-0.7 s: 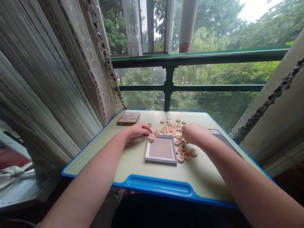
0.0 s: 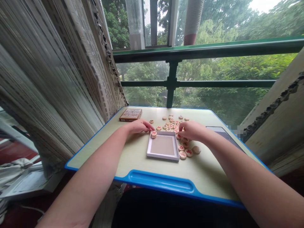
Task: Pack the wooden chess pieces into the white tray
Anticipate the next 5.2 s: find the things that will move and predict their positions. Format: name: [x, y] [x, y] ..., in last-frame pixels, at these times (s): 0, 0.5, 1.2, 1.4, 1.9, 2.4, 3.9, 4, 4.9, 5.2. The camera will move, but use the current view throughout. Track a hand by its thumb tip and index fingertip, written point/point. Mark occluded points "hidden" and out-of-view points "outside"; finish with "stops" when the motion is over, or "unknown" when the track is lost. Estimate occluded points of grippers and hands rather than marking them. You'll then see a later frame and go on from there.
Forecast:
left hand: [147, 131]/[155, 131] [147, 131]/[155, 132] [147, 131]/[154, 132] [146, 131]/[154, 132] [147, 132]/[154, 134] [148, 132]/[155, 134] [147, 132]/[155, 133] [147, 132]/[155, 134] [146, 131]/[155, 133] [156, 124]/[161, 120]
right hand: [180, 133]/[180, 133] [184, 153]/[179, 142] [180, 134]/[182, 135] [186, 124]/[185, 124] [184, 122]/[185, 113] [181, 124]/[176, 121] [183, 128]/[182, 128] [181, 127]/[183, 129] [187, 127]/[183, 124] [194, 127]/[189, 123]

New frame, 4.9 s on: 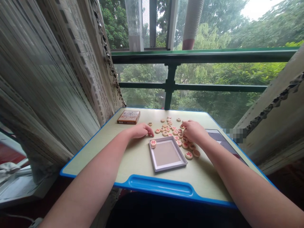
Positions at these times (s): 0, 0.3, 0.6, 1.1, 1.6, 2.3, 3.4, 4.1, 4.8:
wooden chess piece with dark character: [196, 153] [196, 153] [196, 153] [196, 153] [196, 153] [196, 153] [197, 154] [186, 149] [182, 150]
left hand: [145, 134]/[153, 136] [154, 127]/[160, 123] [163, 125]/[167, 125] [157, 128]/[156, 129] [154, 126]/[154, 127] [151, 126]/[154, 126] [147, 127]/[151, 129] [167, 138]/[165, 143] [166, 138]/[161, 142]
right hand: [185, 129]/[181, 127] [192, 130]/[187, 126] [199, 132]/[191, 129] [190, 130]/[185, 128] [189, 128]/[188, 121] [192, 127]/[188, 124] [195, 155]/[206, 158] [183, 148]/[188, 156] [186, 151]/[195, 158]

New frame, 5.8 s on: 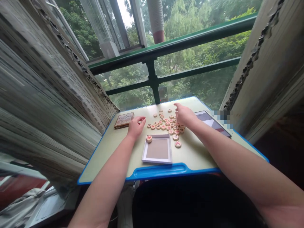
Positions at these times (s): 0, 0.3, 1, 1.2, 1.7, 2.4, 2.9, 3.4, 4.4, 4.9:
white square tray: [158, 149] [158, 149] [158, 149] [158, 149] [158, 149] [158, 149] [158, 149] [162, 145] stops
wooden chess piece with red 帅: [149, 138] [149, 138] [149, 138] [149, 138] [149, 138] [149, 138] [149, 138] [149, 138] [158, 137] [159, 137]
wooden chess piece with red 相: hidden hidden hidden hidden hidden hidden [174, 121] [161, 135] [156, 136] [157, 142]
left hand: [146, 120]/[146, 118] [143, 118]/[143, 117] [143, 117]/[146, 112] [156, 116]/[159, 112] [158, 114]/[159, 116] [158, 118]/[162, 117] [159, 116]/[160, 116] [158, 118]/[157, 117] [153, 135]/[149, 135] [155, 143]/[152, 142]
right hand: [177, 113]/[174, 104] [174, 111]/[172, 112] [176, 115]/[173, 116] [175, 115]/[173, 117] [176, 114]/[174, 116] [175, 115]/[174, 117] [165, 122]/[165, 123] [168, 132]/[168, 133] [160, 137]/[160, 137] [160, 137]/[160, 137]

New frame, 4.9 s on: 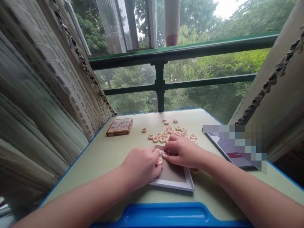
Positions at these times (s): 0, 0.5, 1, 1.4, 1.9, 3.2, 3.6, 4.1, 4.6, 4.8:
wooden chess piece with red 帅: [165, 155] [163, 154] [165, 144] [158, 150] [157, 150] [158, 155] stops
left hand: [159, 163]/[154, 161] [158, 158]/[154, 160] [159, 157]/[157, 149] [159, 159]/[157, 155] [159, 159]/[157, 155] [152, 136]/[151, 128] [149, 142]/[152, 135] [153, 142]/[154, 137] [155, 142]/[160, 136] [158, 143]/[162, 141]
right hand: [166, 155]/[165, 154] [164, 154]/[164, 152] [163, 147]/[160, 144] [161, 151]/[162, 151] [161, 153]/[159, 152] [188, 128]/[188, 126] [182, 137]/[181, 132] [176, 134]/[174, 134] [170, 141]/[168, 139] [169, 139]/[169, 139]

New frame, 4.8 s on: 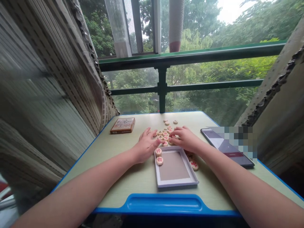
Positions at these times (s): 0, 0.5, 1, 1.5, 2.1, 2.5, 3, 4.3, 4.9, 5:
left hand: [159, 140]/[163, 140] [157, 138]/[160, 136] [160, 143]/[163, 142] [160, 144]/[161, 147] [158, 141]/[162, 142] [158, 142]/[163, 143] [157, 141]/[160, 144] [151, 137]/[149, 141] stops
right hand: [169, 138]/[169, 138] [172, 136]/[168, 137] [186, 131]/[183, 133] [190, 137]/[188, 140] [186, 145]/[183, 145] [174, 137]/[173, 143] [186, 138]/[179, 141] [170, 136]/[168, 135] [171, 135]/[170, 139] [170, 135]/[171, 141]

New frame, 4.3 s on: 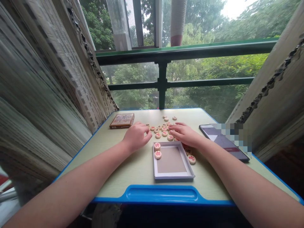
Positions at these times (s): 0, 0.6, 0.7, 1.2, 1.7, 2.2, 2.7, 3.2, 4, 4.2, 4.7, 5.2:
wooden chess piece with red character: [171, 137] [169, 138] [170, 136] [168, 130] [158, 152] [156, 152] stops
left hand: [150, 132]/[148, 136] [151, 133]/[149, 138] [151, 134]/[150, 138] [156, 137]/[156, 138] [151, 137]/[156, 137] [152, 138]/[156, 140] [150, 138]/[157, 140] [150, 139]/[157, 141] [151, 139]/[156, 143] [151, 139]/[155, 143] [149, 137]/[154, 141] [151, 134]/[155, 136]
right hand: [169, 131]/[166, 131] [169, 131]/[169, 135] [169, 131]/[169, 137] [168, 132]/[167, 133] [158, 157]/[157, 155] [158, 156]/[159, 154] [165, 153]/[164, 153] [161, 155]/[166, 156] [162, 148]/[170, 151] [172, 144]/[170, 140] [166, 143]/[168, 145] [185, 140]/[181, 140]

